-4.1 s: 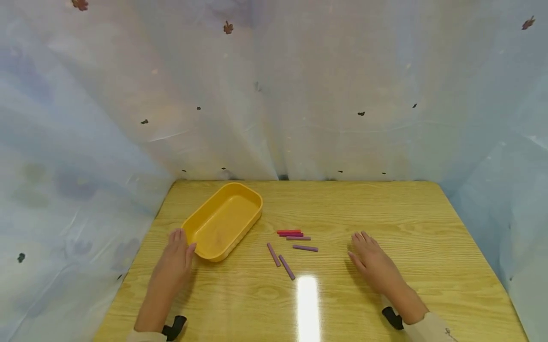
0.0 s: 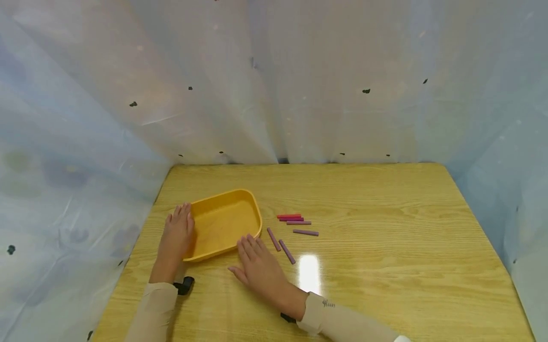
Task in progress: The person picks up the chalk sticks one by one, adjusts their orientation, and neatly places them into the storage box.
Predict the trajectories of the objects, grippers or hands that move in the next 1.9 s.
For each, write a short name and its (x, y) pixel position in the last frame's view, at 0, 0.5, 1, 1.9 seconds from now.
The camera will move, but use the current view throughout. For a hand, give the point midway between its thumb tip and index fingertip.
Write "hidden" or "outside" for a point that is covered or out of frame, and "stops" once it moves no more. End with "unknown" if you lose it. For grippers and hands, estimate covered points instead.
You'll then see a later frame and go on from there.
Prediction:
left hand: (186, 211) (192, 211) (197, 212) (199, 212)
right hand: (230, 256) (230, 269) (231, 280) (233, 281)

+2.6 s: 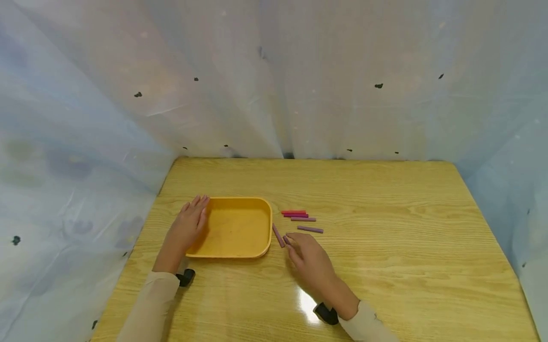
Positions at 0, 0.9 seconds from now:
right hand: (283, 243) (274, 238)

